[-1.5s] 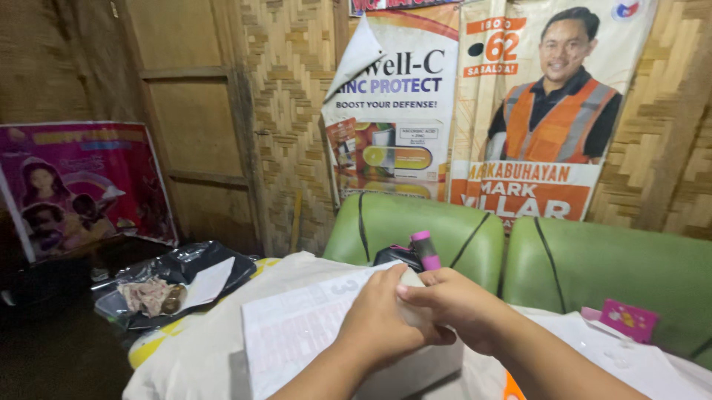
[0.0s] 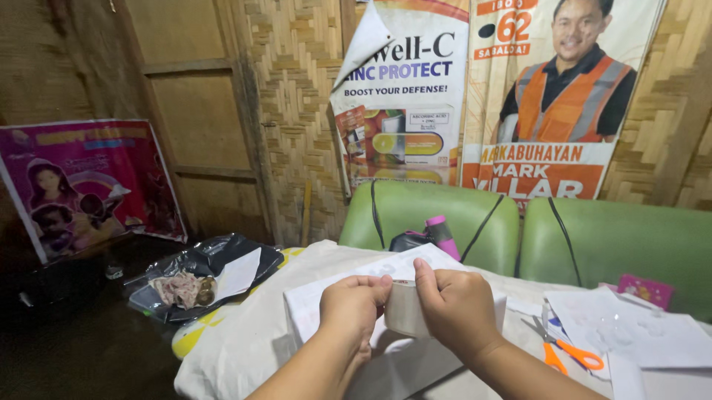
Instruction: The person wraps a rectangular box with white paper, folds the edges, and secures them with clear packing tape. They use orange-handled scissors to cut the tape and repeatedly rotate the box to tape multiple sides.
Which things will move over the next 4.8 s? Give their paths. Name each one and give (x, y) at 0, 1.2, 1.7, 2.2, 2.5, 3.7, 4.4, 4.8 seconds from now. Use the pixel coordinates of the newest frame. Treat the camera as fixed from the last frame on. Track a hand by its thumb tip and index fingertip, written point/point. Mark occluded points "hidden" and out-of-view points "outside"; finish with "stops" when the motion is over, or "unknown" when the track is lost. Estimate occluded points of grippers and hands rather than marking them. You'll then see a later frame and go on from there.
roll of clear packing tape: (407, 309) (446, 284) (430, 282) (394, 293) (404, 282) (405, 281) (398, 276) (421, 269)
left hand: (390, 278)/(388, 285) (416, 259)/(414, 262) (400, 256)/(402, 261) (294, 293)/(295, 295) (284, 301)/(283, 307) (290, 324)/(294, 333) (367, 315)/(314, 297) (397, 337)/(317, 299)
right hand: (417, 264)/(429, 300) (460, 242)/(463, 279) (432, 237)/(435, 269) (363, 269)/(383, 272) (366, 268)/(389, 267) (367, 290)/(382, 275) (383, 245)/(385, 262) (406, 240)/(420, 250)

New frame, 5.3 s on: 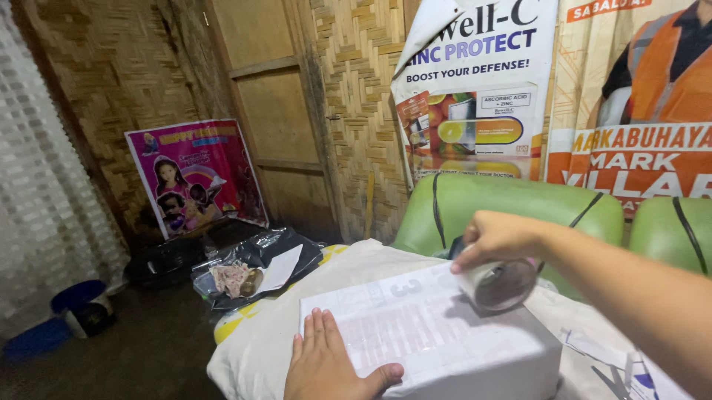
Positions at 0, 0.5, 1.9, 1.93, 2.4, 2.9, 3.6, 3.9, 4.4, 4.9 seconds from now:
roll of clear packing tape: (497, 281) (537, 284) (556, 290) (557, 289) (557, 285) (548, 294) stops
right hand: (460, 268)/(476, 266) (485, 257)/(522, 263) (506, 256)/(528, 268) (507, 257)/(529, 268) (519, 259)/(526, 264) (512, 281)/(521, 284) (444, 307)/(460, 277) (450, 302)/(482, 273) (491, 321)/(481, 297) (599, 355)/(599, 363)

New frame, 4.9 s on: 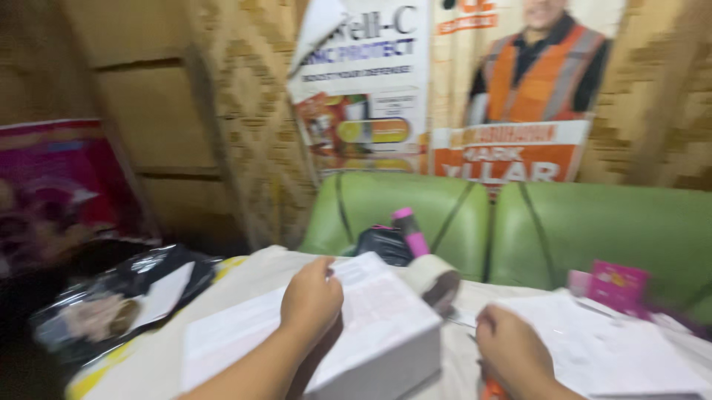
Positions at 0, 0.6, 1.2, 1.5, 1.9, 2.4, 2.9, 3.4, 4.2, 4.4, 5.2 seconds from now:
roll of clear packing tape: (432, 284) (445, 286) (438, 285) (435, 285) (434, 281) (435, 281) (427, 256) (310, 191) (274, 309) (278, 288) (226, 322)
orange-handled scissors: (489, 387) (512, 364) (480, 312) (460, 310) (449, 294) (442, 287) (461, 316) (473, 354) stops
left hand: (328, 279)/(329, 263) (415, 275)/(422, 270) (421, 266)/(420, 271) (419, 267)/(416, 271) (416, 268)/(413, 271) (416, 267)/(411, 270) (409, 243)/(411, 247) (279, 205)/(283, 204) (287, 252)/(296, 258) (253, 261)/(263, 262) (257, 295)/(257, 296)
right hand: (484, 321)/(485, 328) outside/(528, 394) (503, 333)/(481, 360) (475, 319)/(460, 354) (456, 306)/(448, 336) (441, 298)/(451, 318) (459, 346)/(466, 352) (426, 291)/(425, 289) (318, 234)/(311, 264) (329, 229)/(328, 253) (296, 261)/(305, 282)

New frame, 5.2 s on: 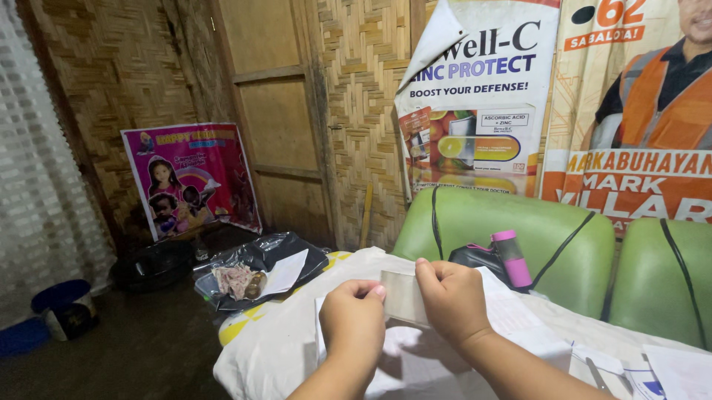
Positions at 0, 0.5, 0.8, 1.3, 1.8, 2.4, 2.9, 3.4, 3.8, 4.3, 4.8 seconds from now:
roll of clear packing tape: (407, 297) (378, 286) (398, 295) (392, 293) (387, 294) (393, 291) (401, 283) (458, 278) (517, 273) (529, 271) (554, 273)
left hand: (381, 287)/(378, 288) (340, 272)/(337, 278) (289, 277)/(285, 283) (289, 324)/(287, 331) (293, 336)/(290, 344) (305, 351)/(311, 363) (390, 357)/(322, 289) (390, 360)/(324, 297) stops
right hand: (421, 261)/(424, 284) (384, 277)/(392, 291) (371, 266)/(390, 271) (362, 265)/(377, 276) (356, 270)/(371, 280) (364, 273)/(380, 283) (403, 256)/(389, 275) (438, 255)/(437, 271) (479, 245)/(495, 261) (475, 247)/(500, 249) (494, 248)/(511, 252)

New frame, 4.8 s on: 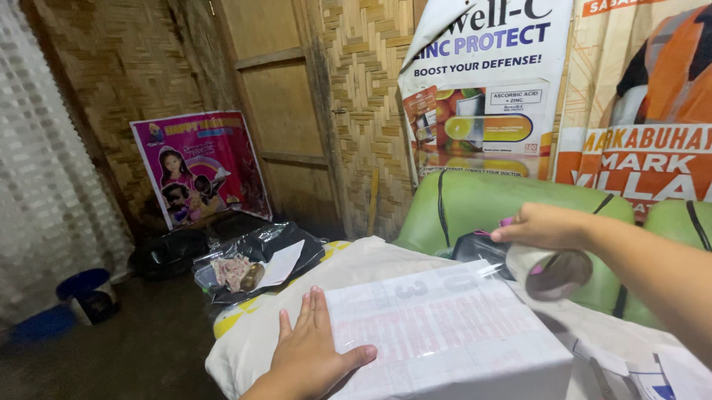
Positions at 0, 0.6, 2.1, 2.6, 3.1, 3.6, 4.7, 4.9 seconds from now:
roll of clear packing tape: (548, 270) (547, 293) (548, 296) (548, 296) (548, 296) (548, 296) (537, 293) (536, 293)
orange-handled scissors: (604, 386) (604, 386) (604, 386) (604, 386) (604, 386) outside (585, 333) (579, 330)
left hand: (373, 354)/(313, 293) (370, 354)/(314, 294) (392, 331)/(388, 300) (357, 318)/(331, 298) (365, 314)/(341, 291) (492, 263)/(490, 256) (504, 277)/(504, 276) (503, 277)/(504, 275)
right hand: (492, 237)/(511, 242) (498, 262)/(516, 270) (428, 324)/(428, 297) (468, 311)/(482, 294) (525, 301)/(521, 302) outside (574, 341)/(554, 382) (570, 332)/(557, 377)

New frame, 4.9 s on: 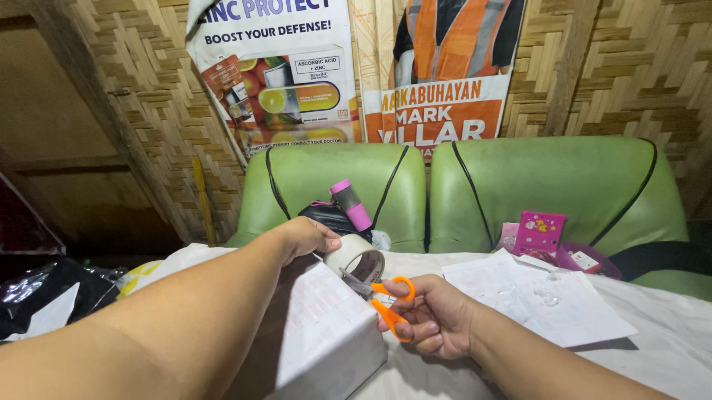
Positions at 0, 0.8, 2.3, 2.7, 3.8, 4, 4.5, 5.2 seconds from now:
roll of clear packing tape: (357, 261) (353, 258) (52, 341) outside outside outside outside outside
orange-handled scissors: (380, 298) (355, 281) (413, 339) (413, 339) (413, 339) (413, 339) hidden hidden
left hand: (341, 245)/(341, 242) (338, 244)/(339, 243) (46, 353)/(53, 344) (143, 310)/(159, 294) (150, 365)/(158, 366) (122, 367)/(130, 363) (79, 366)/(87, 391) outside
right hand: (391, 282)/(389, 325) (359, 277)/(377, 296) (340, 255)/(338, 260) (264, 230)/(260, 237) (164, 313)/(202, 343) (150, 336)/(193, 355) (110, 358)/(137, 364) (155, 374)/(192, 364)

